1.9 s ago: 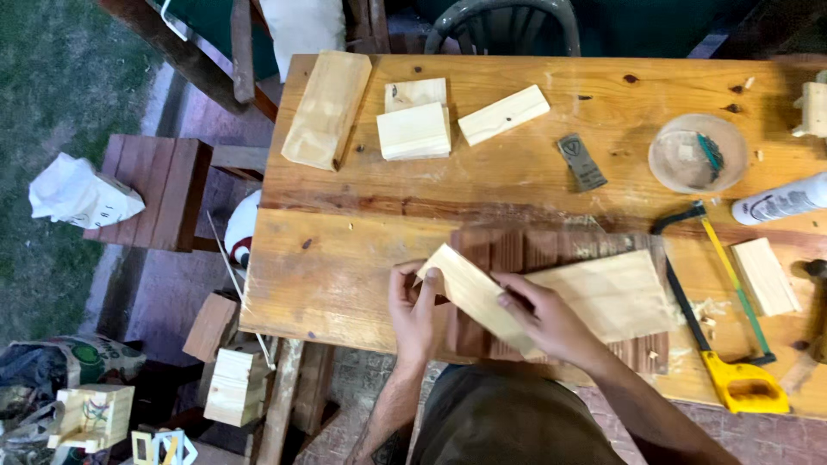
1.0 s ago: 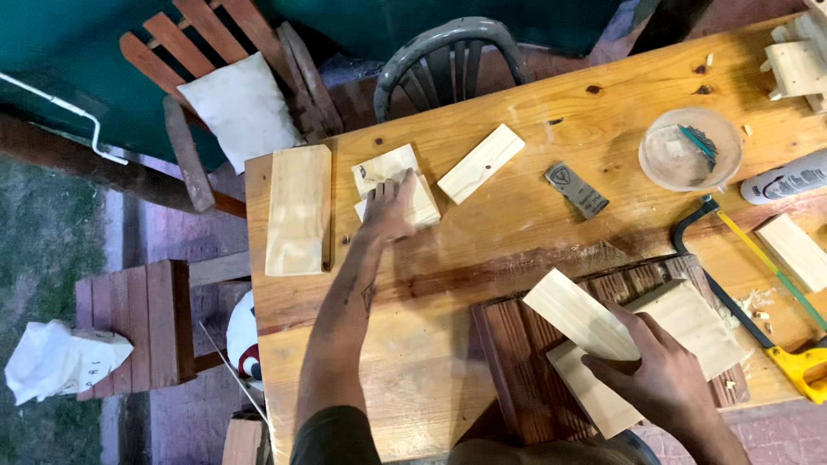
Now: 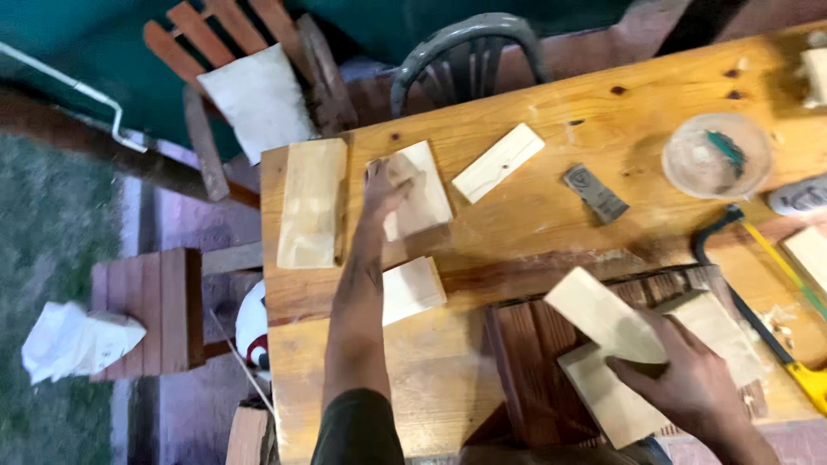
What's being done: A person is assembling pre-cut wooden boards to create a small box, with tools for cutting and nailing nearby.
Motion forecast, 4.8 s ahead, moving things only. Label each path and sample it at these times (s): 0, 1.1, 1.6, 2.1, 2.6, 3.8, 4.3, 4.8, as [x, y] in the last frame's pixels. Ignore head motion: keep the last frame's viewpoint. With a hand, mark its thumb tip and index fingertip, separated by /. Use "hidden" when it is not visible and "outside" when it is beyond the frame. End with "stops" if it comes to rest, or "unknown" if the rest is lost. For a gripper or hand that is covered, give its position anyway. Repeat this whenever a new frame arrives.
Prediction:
plain narrow wooden slat: [610, 320] [723, 336] [652, 206] [622, 195] [733, 256] [740, 365] outside [773, 377]
wide rectangular pine board: [672, 355] [641, 367] [578, 225] [559, 207] [574, 209] stops
board with large knot and small holes: [413, 191] [415, 205] [415, 205] [415, 205] [421, 210] [638, 376] [681, 355] [630, 358]
left hand: [414, 180]/[391, 159] [588, 412]/[549, 369] [528, 216]/[501, 216] [514, 213]/[504, 208] [418, 230]/[368, 183] [563, 365]/[551, 348] [575, 384]/[586, 357] [558, 378]/[538, 346]
right hand: [614, 366]/[632, 311] [715, 375]/[734, 367] [634, 227]/[656, 222] [600, 201]/[617, 203] [710, 275]/[716, 259] [718, 381]/[717, 351] outside/[818, 348] [748, 375]/[737, 375]

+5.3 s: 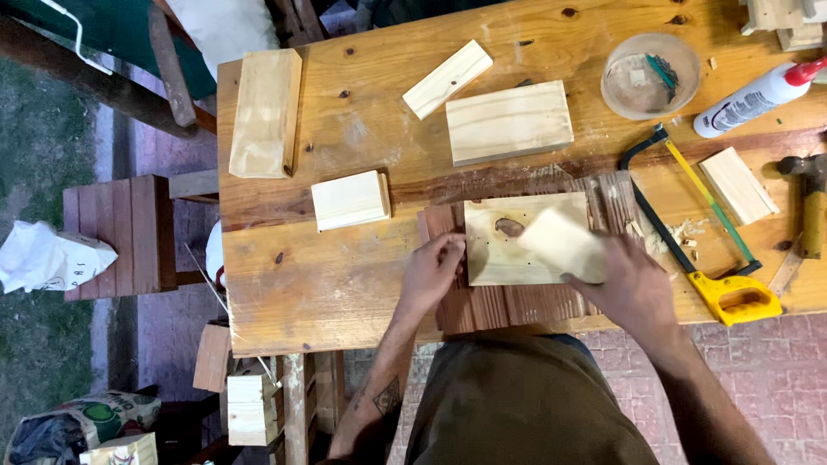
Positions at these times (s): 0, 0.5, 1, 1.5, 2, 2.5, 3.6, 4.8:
plain narrow wooden slat: [571, 247] [536, 269] [539, 276] [540, 277] [540, 279] [539, 279] [609, 144] [584, 120]
small rectangular pine board: [348, 199] [348, 199] [348, 199] [348, 199] [348, 199] [348, 199] [351, 184] [505, 239]
small rectangular pine board: [384, 198] [384, 198] [384, 198] [384, 198] [384, 198] [384, 198] [363, 188] [524, 239]
left hand: [461, 244]/[468, 240] [473, 269]/[474, 256] [466, 284]/[467, 280] [468, 288]/[467, 285] [468, 288]/[468, 286] [466, 290]/[465, 287] [371, 187]/[343, 157] [536, 299]/[491, 192]
right hand: [565, 281]/[597, 238] [591, 273]/[594, 244] [600, 285]/[604, 272] [597, 281]/[601, 272] [595, 284]/[601, 272] [592, 284]/[593, 268] [602, 195]/[640, 153] [521, 300]/[527, 208]

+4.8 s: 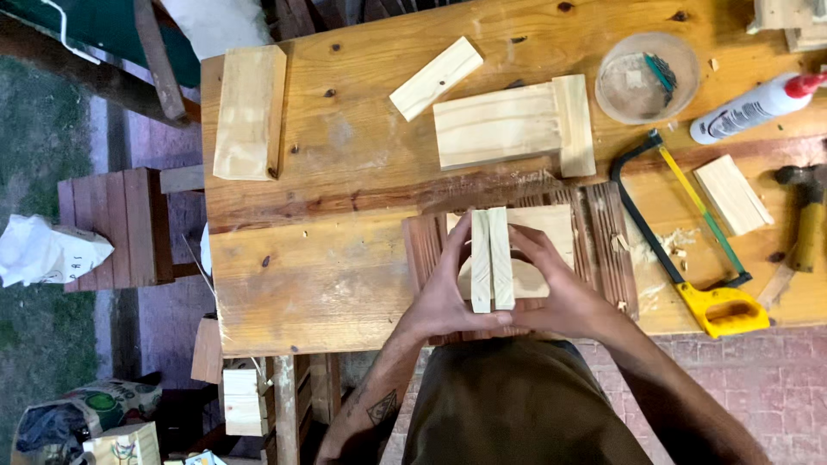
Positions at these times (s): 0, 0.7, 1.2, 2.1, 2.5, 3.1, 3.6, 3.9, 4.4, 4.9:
small rectangular pine board: [481, 260] [444, 266] [445, 261] [471, 248] [457, 245] [473, 251] [457, 260] [458, 260] [459, 269] [458, 267]
small rectangular pine board: [501, 258] [582, 259] [584, 249] [579, 255] [573, 258] [573, 256] [588, 252] stops
left hand: [509, 326]/[467, 211] [428, 229]/[465, 220] [417, 225]/[453, 226] [451, 268]/[484, 275] [453, 260]/[469, 234] [488, 245]/[478, 198] [460, 242]/[454, 195] [459, 238]/[456, 201] [459, 253]/[435, 199] [466, 321]/[434, 250]
right hand: [498, 320]/[505, 226] [621, 278]/[588, 236] [626, 261]/[576, 247] [592, 278]/[564, 271] [595, 265]/[558, 257] [562, 257]/[580, 216] [590, 251]/[601, 242] [585, 248]/[608, 226] [581, 250]/[583, 221] [570, 305]/[592, 264]

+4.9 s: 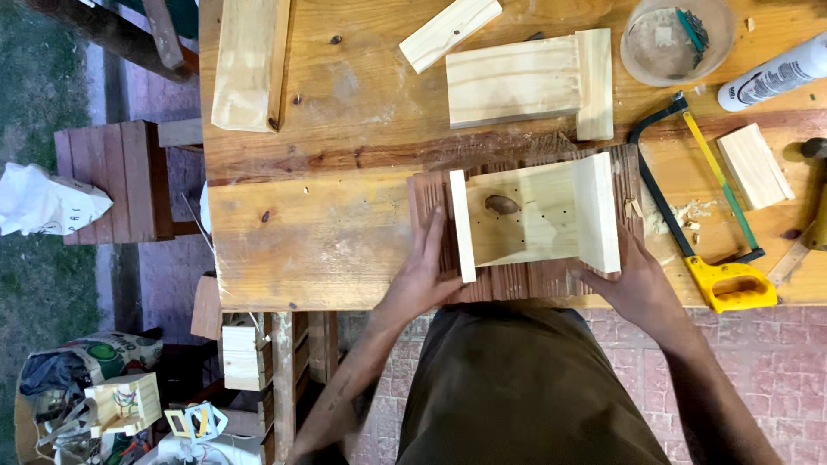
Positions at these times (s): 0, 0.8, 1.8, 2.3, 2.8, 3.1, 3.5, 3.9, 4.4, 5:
plain narrow wooden slat: [594, 84] [594, 84] [594, 84] [594, 84] [594, 84] [594, 84] [594, 84] [603, 75] [634, 87] [547, 193]
left hand: [468, 282]/[438, 207] [468, 265]/[451, 212] [463, 265]/[459, 234] [461, 266]/[459, 233] [437, 242]/[446, 217] [421, 195]/[425, 181] [448, 115]/[454, 108] [432, 133]/[436, 122] [411, 135]/[425, 125] [451, 211]/[446, 200]
right hand: [575, 270]/[601, 230] [579, 276]/[601, 255] [431, 242]/[466, 202] [413, 234]/[461, 202] [581, 218]/[576, 184] [688, 149]/[681, 136] [581, 119]/[602, 92] [591, 120]/[626, 89] [655, 149]/[683, 93] [614, 218]/[662, 160]

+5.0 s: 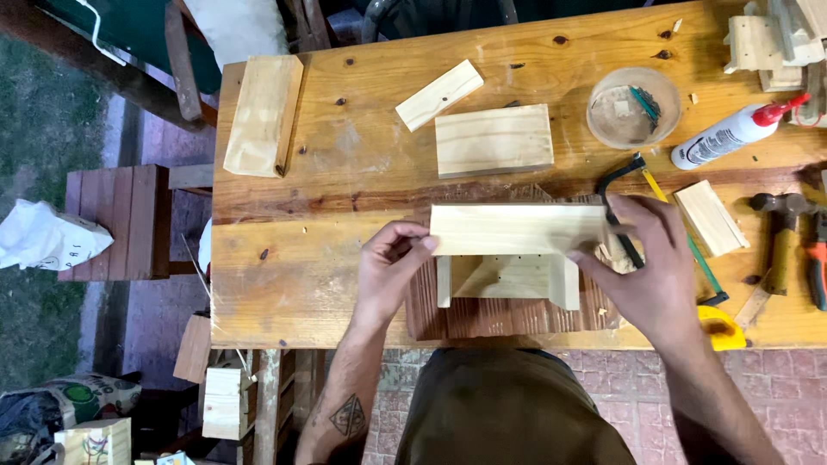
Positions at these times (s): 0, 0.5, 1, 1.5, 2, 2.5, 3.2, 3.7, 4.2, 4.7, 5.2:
plain narrow wooden slat: [517, 229] [504, 249] [508, 276] [509, 282] [510, 284] [511, 284] [512, 282] [512, 282] [512, 282] [509, 283] [504, 281]
small rectangular pine board: [565, 280] [565, 280] [565, 280] [565, 280] [565, 280] [565, 280] [565, 280] [557, 234] [542, 233] [561, 230] [561, 230]
left hand: [434, 243]/[430, 234] [416, 251]/[412, 245] [425, 278]/[426, 263] [431, 282]/[429, 271] [436, 283]/[433, 274] [445, 287]/[434, 265] [446, 308]/[450, 260] [531, 351]/[527, 347] [554, 300]/[531, 300] [579, 305]/[560, 287] [573, 300]/[561, 292]
right hand: [577, 252]/[611, 202] [596, 253]/[591, 228] [591, 285]/[594, 257] [588, 290]/[588, 265] [580, 297]/[583, 267] [580, 317]/[590, 260] [590, 314]/[601, 232] [545, 301]/[551, 266] [551, 303]/[547, 260] [582, 307]/[574, 265] [579, 307]/[573, 266]

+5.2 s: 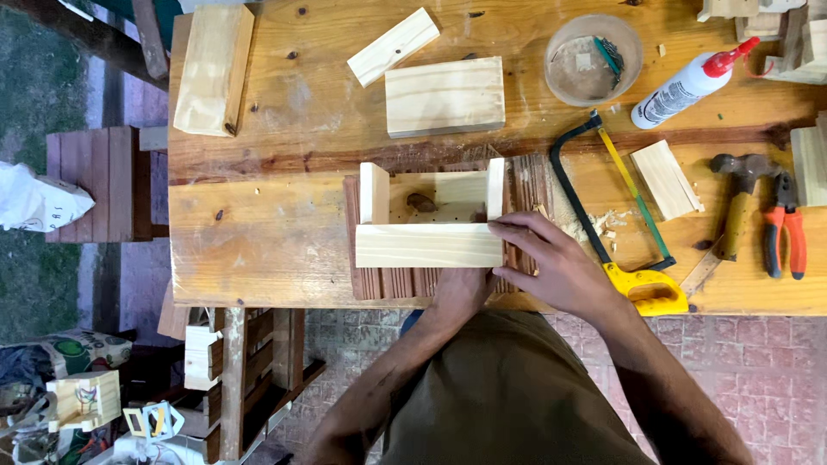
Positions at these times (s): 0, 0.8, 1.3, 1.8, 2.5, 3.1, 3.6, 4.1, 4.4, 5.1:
small rectangular pine board: [373, 198] [373, 198] [373, 198] [382, 213] [386, 216] [377, 214] stops
narrow wooden slat with dark knot: [393, 46] [393, 46] [393, 46] [393, 46] [393, 46] [393, 46] [393, 46] [397, 52] [365, 18] [439, 170]
left hand: [505, 266]/[495, 257] [486, 266]/[476, 270] [343, 273]/[339, 258] [360, 204]/[367, 168] [384, 195]/[387, 174] [355, 187]/[360, 163] [350, 128]/[356, 120] [380, 103]/[366, 65] [355, 85]/[334, 41] [350, 171]/[347, 163]
right hand: [498, 272]/[490, 230] [494, 283]/[488, 226] [426, 262]/[408, 225] [367, 274]/[358, 219] [365, 271]/[357, 221] [401, 253]/[403, 207] [517, 195]/[514, 194] [599, 197]/[588, 195] [575, 161]/[568, 161] [532, 183]/[530, 162]

